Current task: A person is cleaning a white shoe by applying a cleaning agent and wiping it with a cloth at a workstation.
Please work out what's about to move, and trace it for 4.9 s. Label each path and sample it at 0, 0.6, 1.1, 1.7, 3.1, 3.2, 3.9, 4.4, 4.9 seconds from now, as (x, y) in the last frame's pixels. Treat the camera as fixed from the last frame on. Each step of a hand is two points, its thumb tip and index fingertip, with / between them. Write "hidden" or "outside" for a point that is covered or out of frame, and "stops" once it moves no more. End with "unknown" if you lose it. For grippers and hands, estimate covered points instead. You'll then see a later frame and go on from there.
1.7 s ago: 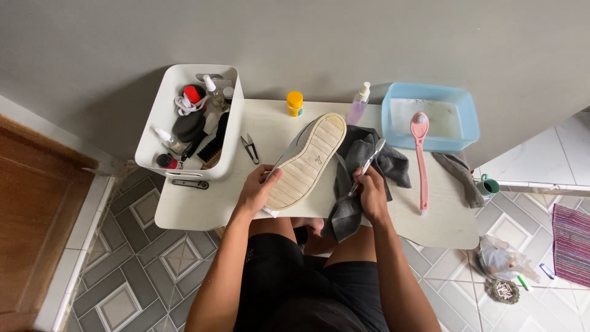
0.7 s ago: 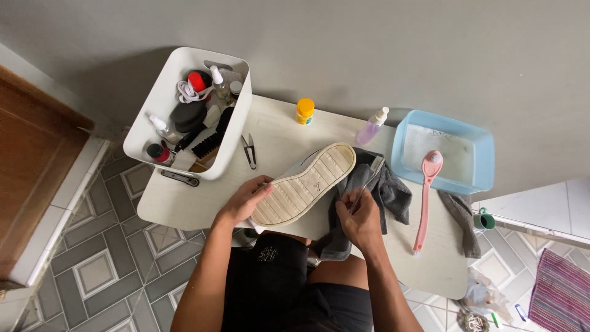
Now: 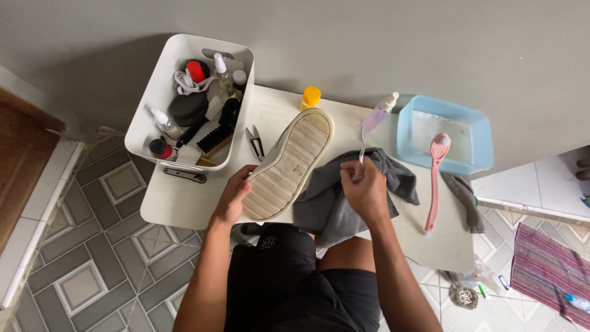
white sneaker with light blue stripe: (289, 166) (284, 168) (293, 164) (303, 170) (305, 182) (304, 182) (317, 194) (316, 199) (315, 194)
dark gray cloth: (348, 195) (339, 179) (339, 182) (343, 189) (359, 175) stops
clear toothbrush: (362, 149) (365, 102) (372, 186) (391, 201) (367, 191) (365, 193) (376, 199) (388, 203) (485, 138)
left hand: (250, 181)/(268, 170) (244, 179)/(267, 174) (251, 180)/(267, 175) (258, 183)/(269, 178) (265, 212)/(267, 181) (267, 217)/(264, 182) (294, 206)/(284, 182) (282, 200)/(285, 182) (280, 193)/(291, 184)
right hand: (345, 172)/(359, 177) (352, 118)/(362, 124) (339, 220)/(369, 210) (349, 218)/(369, 214) (339, 206)/(351, 210) (338, 208)/(349, 212) (344, 209)/(357, 213) (353, 209)/(363, 208) (496, 155)/(497, 140)

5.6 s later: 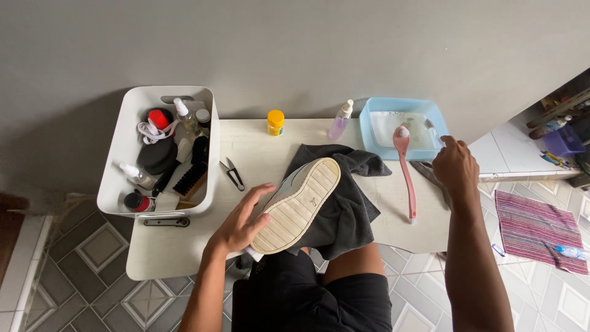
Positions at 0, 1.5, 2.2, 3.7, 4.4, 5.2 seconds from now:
white sneaker with light blue stripe: (295, 206) (304, 214) stops
clear toothbrush: (437, 136) (355, 187) (356, 183) (339, 201) (325, 218) (342, 194)
left hand: (272, 212)/(278, 188) (307, 179)/(310, 188) (306, 174)/(307, 188) (307, 175)/(312, 184) stops
right hand: (450, 151)/(443, 141) (365, 196)/(358, 190) (366, 190)/(360, 186) (353, 211)/(348, 208) (334, 221)/(329, 219) (354, 202)/(348, 199)

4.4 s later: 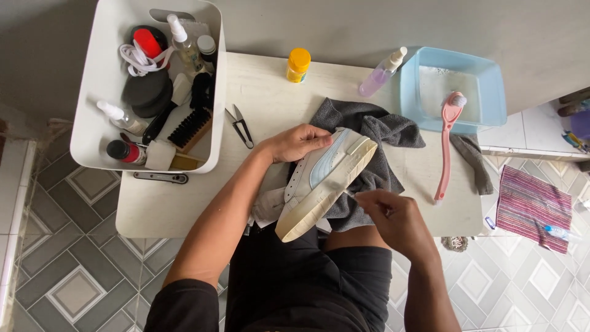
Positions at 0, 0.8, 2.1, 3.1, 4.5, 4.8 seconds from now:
clear toothbrush: (350, 195) (374, 168) (370, 172) (377, 161) (362, 177) (416, 163)
right hand: (361, 199)/(355, 196) (387, 181)/(380, 175) (382, 183)/(375, 178) (392, 174)/(385, 171) (374, 187)/(368, 185) (413, 185)/(427, 162)

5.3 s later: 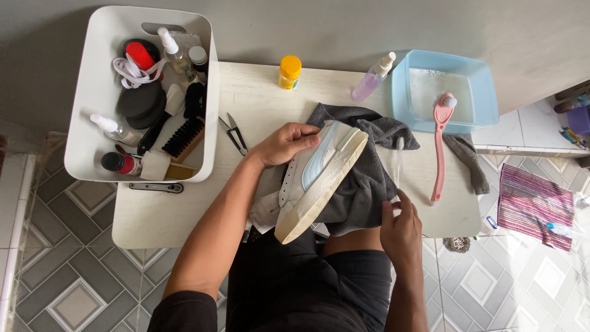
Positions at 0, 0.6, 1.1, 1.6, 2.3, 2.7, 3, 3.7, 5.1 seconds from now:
white sneaker with light blue stripe: (316, 179) (314, 173) (309, 177) (309, 177) (303, 188) (310, 180) (305, 174) (311, 176) (310, 178)
dark gray cloth: (364, 168) (367, 180) (337, 167) (344, 168) (346, 175) (340, 159) (339, 166) (349, 166) (356, 172)
left hand: (314, 137)/(323, 136) (317, 133)/(319, 145) (319, 134)/(328, 138) (318, 134)/(327, 132) (327, 133)/(336, 133) (322, 136)/(310, 149) (314, 130)/(317, 135) (320, 134)/(327, 136) (319, 133)/(327, 135)
right hand: (388, 203)/(400, 193) (374, 229)/(384, 226) (334, 159)/(335, 155) (359, 124)/(353, 128) (333, 154)/(335, 147) (350, 107)/(356, 119) (345, 115)/(349, 123) (351, 169)/(350, 160) (348, 181)/(355, 183)

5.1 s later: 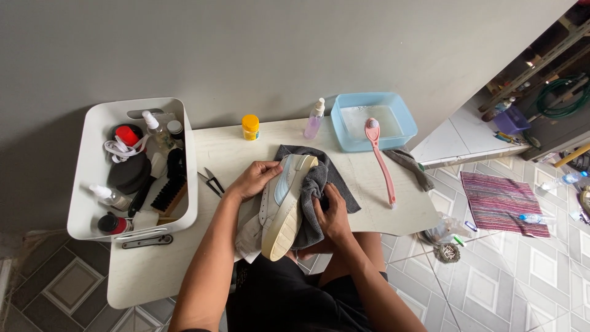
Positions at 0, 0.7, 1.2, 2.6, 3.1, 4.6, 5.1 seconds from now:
clear toothbrush: hidden hidden hidden hidden hidden (327, 292) (300, 223)
left hand: (282, 165)/(289, 166) (282, 165)/(290, 165) (280, 166)/(288, 165) (281, 166)/(289, 166) (289, 250)/(293, 237) (307, 299)/(317, 303) (287, 247)/(302, 240)
right hand: (313, 198)/(320, 199) (314, 198)/(321, 198) (314, 198)/(321, 199) (315, 197)/(323, 200) (313, 196)/(320, 197) (330, 191)/(323, 186) (328, 199)/(325, 195)

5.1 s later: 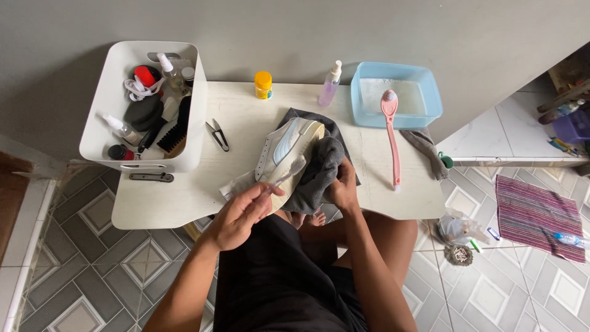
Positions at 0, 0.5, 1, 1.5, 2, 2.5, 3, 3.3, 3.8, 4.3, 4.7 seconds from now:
white sneaker with light blue stripe: (287, 159) (287, 150) (286, 172) (299, 181) (295, 176) stops
clear toothbrush: (283, 178) (316, 152) (407, 127) (402, 92) (411, 83) (328, 129) (323, 138) (318, 152) (326, 139) (329, 132) (328, 133)
left hand: (265, 197)/(283, 195) (299, 184)/(299, 146) (310, 143)/(317, 108) (287, 117)/(293, 109) (287, 115)/(294, 112) (288, 119)/(294, 112) (289, 121)/(295, 112) stops
right hand: (326, 166)/(324, 162) (356, 197)/(385, 172) (400, 131)/(385, 129) (409, 90)/(411, 93) (421, 77)/(420, 89) (340, 137)/(333, 133) (336, 143)/(333, 145) (331, 156)/(326, 161) (337, 147)/(333, 149) (339, 143)/(338, 142) (339, 143)/(338, 143)

